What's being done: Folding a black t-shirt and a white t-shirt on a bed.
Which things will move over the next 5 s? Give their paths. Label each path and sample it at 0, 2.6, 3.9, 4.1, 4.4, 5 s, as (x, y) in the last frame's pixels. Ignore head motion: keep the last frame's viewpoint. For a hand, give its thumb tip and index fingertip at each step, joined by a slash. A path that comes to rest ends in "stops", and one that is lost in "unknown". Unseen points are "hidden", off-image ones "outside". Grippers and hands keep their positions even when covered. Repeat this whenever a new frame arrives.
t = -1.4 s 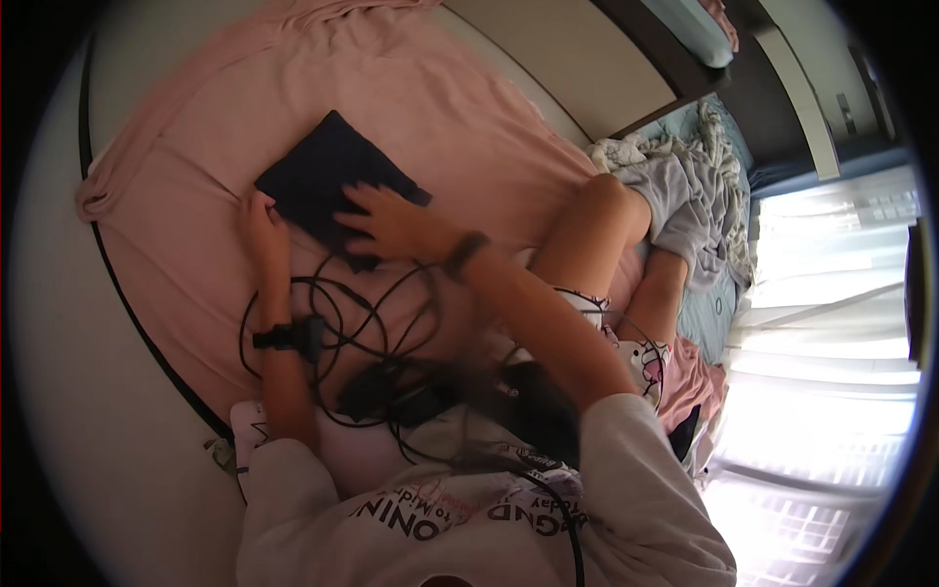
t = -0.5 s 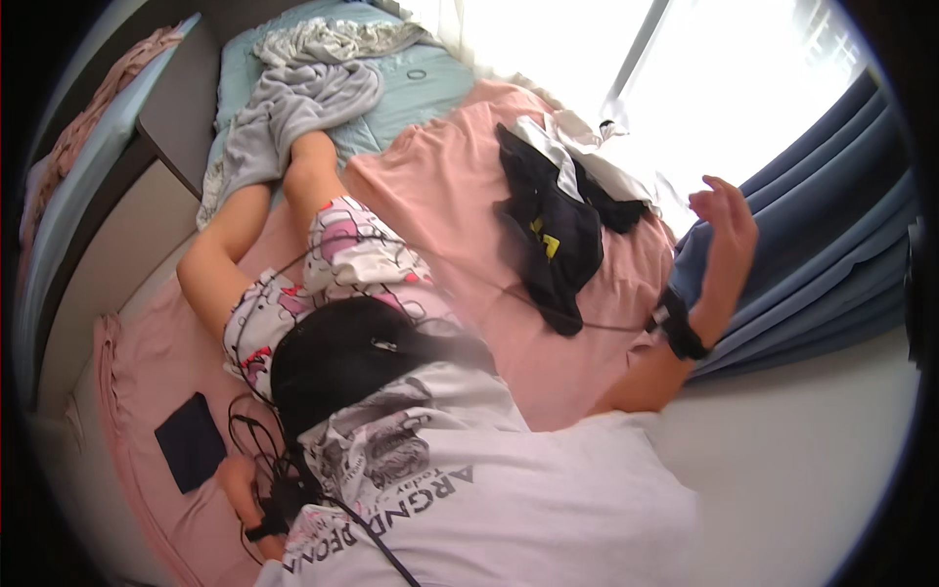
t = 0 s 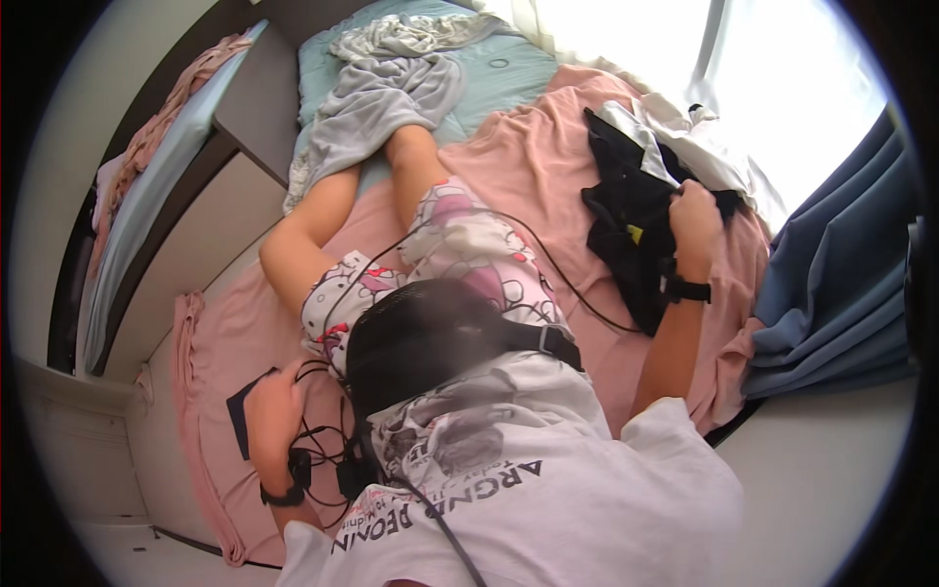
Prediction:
black t-shirt with yellow print: (634, 223) (314, 90) (340, 241) (351, 214) (325, 185) (360, 297)
left hand: (291, 382)/(297, 365) (143, 297)/(149, 263) (219, 137)/(203, 149) (298, 199)/(258, 179) (239, 186)/(225, 186) (215, 295)/(215, 291)

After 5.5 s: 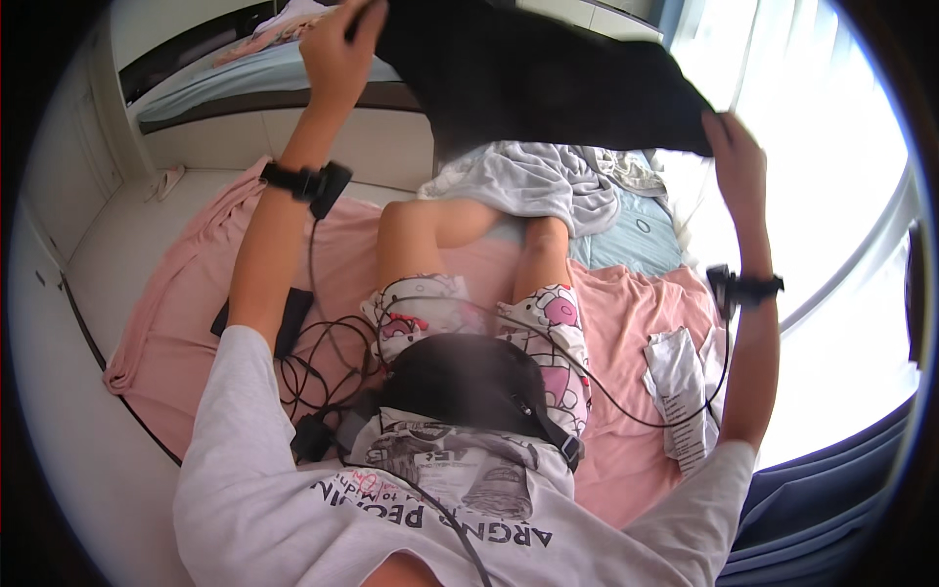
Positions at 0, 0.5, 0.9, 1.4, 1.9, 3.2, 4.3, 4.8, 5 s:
black t-shirt with yellow print: (543, 88) (464, 306) (478, 331) (486, 330) (518, 335) (494, 341) (461, 336) (464, 334) (464, 328)
left hand: (389, 18)/(376, 20) (335, 369)/(336, 364) (334, 395)/(349, 357) (523, 442)/(557, 411) (559, 411)/(591, 384) (551, 333)/(568, 319) (314, 342)/(300, 340) (309, 331)/(300, 333) (335, 306)/(322, 304)
right hand: (707, 121)/(704, 123) (602, 411)/(611, 406) (599, 396)/(598, 379) (596, 386)/(588, 383) (652, 378)/(648, 367) (548, 412)/(573, 367) (555, 342)/(505, 324) (541, 350)/(514, 330) (534, 348)/(512, 327)

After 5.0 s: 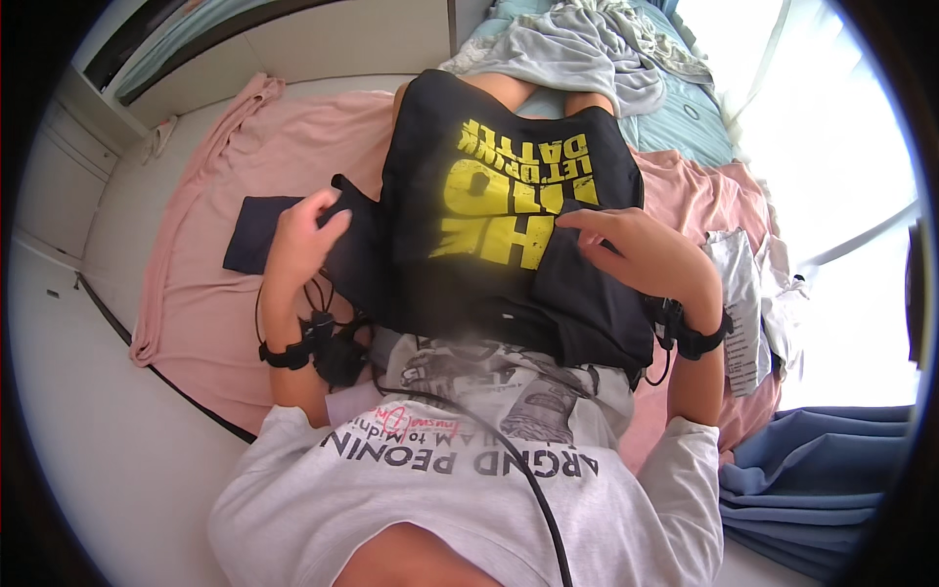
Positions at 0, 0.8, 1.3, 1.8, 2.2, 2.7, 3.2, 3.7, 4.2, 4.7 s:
black t-shirt with yellow print: (506, 220) (518, 220) (526, 217) (525, 209) (527, 210) (532, 210) (528, 210) (528, 212) (521, 308) (505, 236)
left hand: (348, 212)/(332, 212) (411, 327)/(435, 264) (396, 306)/(430, 282) (391, 276)/(399, 263) (398, 277)/(396, 263) (372, 266)/(380, 258) (378, 275)/(394, 263) (377, 288)/(383, 278) (321, 334)/(332, 318) (411, 181)/(402, 188)
right hand: (593, 244)/(566, 218) (599, 380)/(600, 316) (585, 356)/(588, 310) (590, 356)/(582, 304) (618, 331)/(609, 289) (639, 319)/(638, 297) (634, 315)/(637, 296) (628, 326)/(640, 309) (670, 402)/(686, 371) (578, 191)/(581, 183)

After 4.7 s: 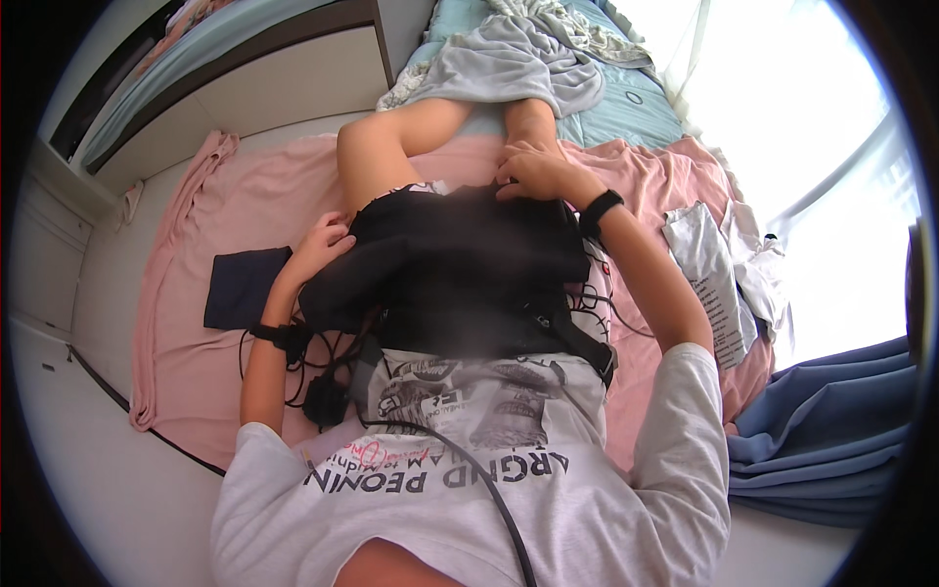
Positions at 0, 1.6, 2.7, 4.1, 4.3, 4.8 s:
black t-shirt with yellow print: (455, 257) (459, 164) (482, 284) (475, 273) (474, 255) (485, 113)
left hand: (355, 225)/(349, 232) (232, 161)/(227, 167) (374, 251)/(382, 269) (371, 230)/(357, 224) (357, 206)/(343, 197) (249, 130)/(220, 124)
right hand: (517, 197)/(520, 188) (627, 124)/(653, 110) (566, 191)/(578, 184) (553, 194)/(579, 174) (572, 177)/(594, 152) (686, 81)/(736, 82)

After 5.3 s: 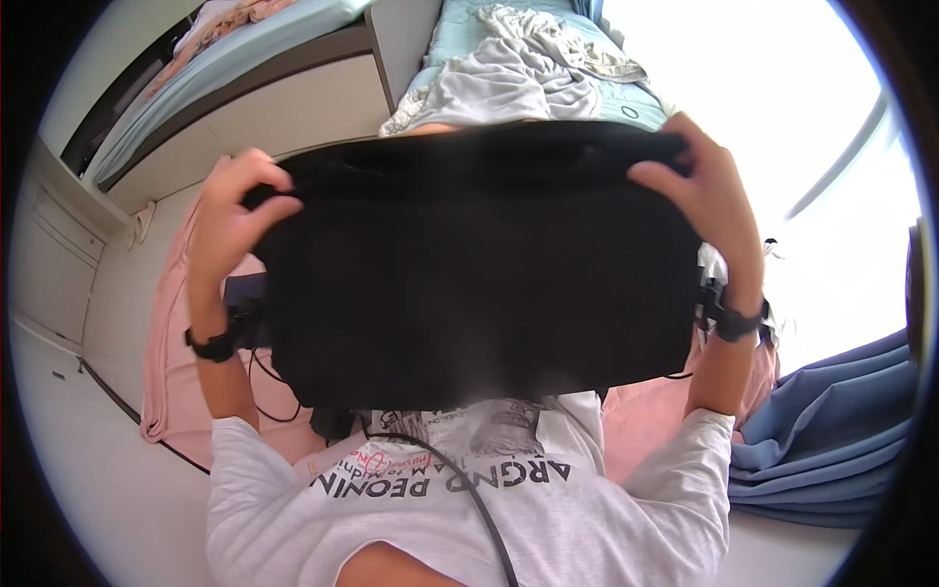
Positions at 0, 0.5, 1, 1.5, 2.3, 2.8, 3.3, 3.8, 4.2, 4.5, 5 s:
black t-shirt with yellow print: (477, 264) (484, 297) (486, 295) (485, 295) (474, 294) (477, 298) (475, 297) (477, 295) (481, 295) (485, 288) (479, 262)
left hand: (289, 200)/(277, 184) (373, 244)/(365, 241) (370, 256)/(356, 252) (365, 264)/(346, 265) (364, 333)/(351, 305) (372, 362)/(363, 299) (373, 394)/(379, 315) (395, 340)/(403, 323) (447, 337)/(449, 311) (487, 351)/(507, 304) (512, 336)/(529, 281)
right hand: (634, 165)/(661, 145) (559, 207)/(577, 203) (554, 187)/(568, 179) (545, 199)/(559, 195) (602, 294)/(612, 266) (618, 295)/(619, 274) (609, 303)/(611, 284) (606, 293)/(606, 278) (612, 285)/(628, 252) (613, 268)/(624, 218) (585, 181)/(590, 98)

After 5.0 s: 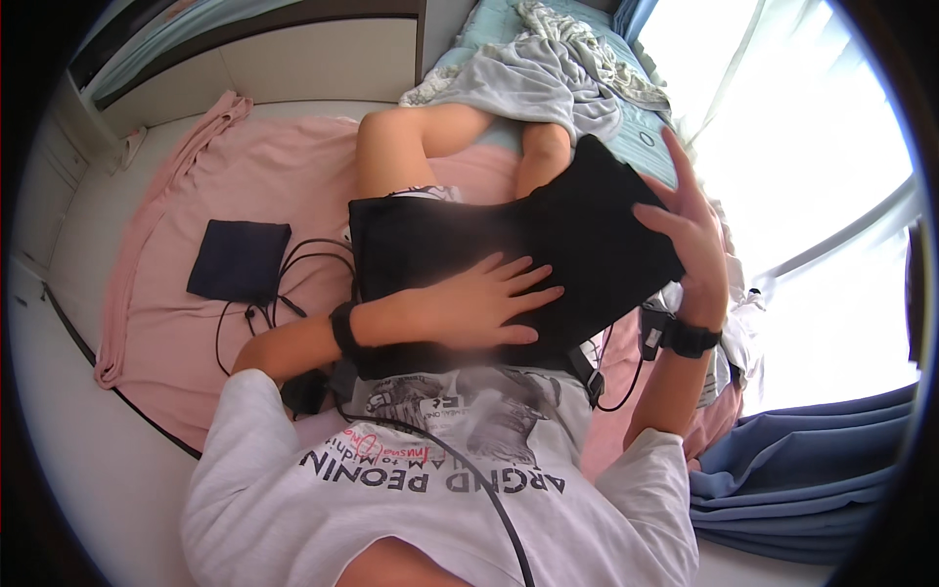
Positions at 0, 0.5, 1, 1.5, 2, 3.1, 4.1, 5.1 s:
black t-shirt with yellow print: (514, 257) (454, 281) (441, 276) (434, 285) (429, 251) (554, 201) (525, 314) (517, 319)
left hand: (527, 337)/(551, 286) (387, 345)/(364, 328) (413, 339)/(397, 331) (400, 378)/(371, 370) (371, 309)/(351, 302) (421, 141)/(418, 150) (427, 394)/(435, 389) (464, 357)/(484, 307)
right hand: (640, 209)/(660, 132) (453, 219)/(434, 190) (404, 198)/(404, 183) (373, 223)/(372, 212) (430, 150)/(423, 140) (669, 114)/(670, 103) (624, 387)/(629, 373) (599, 311)/(615, 279)

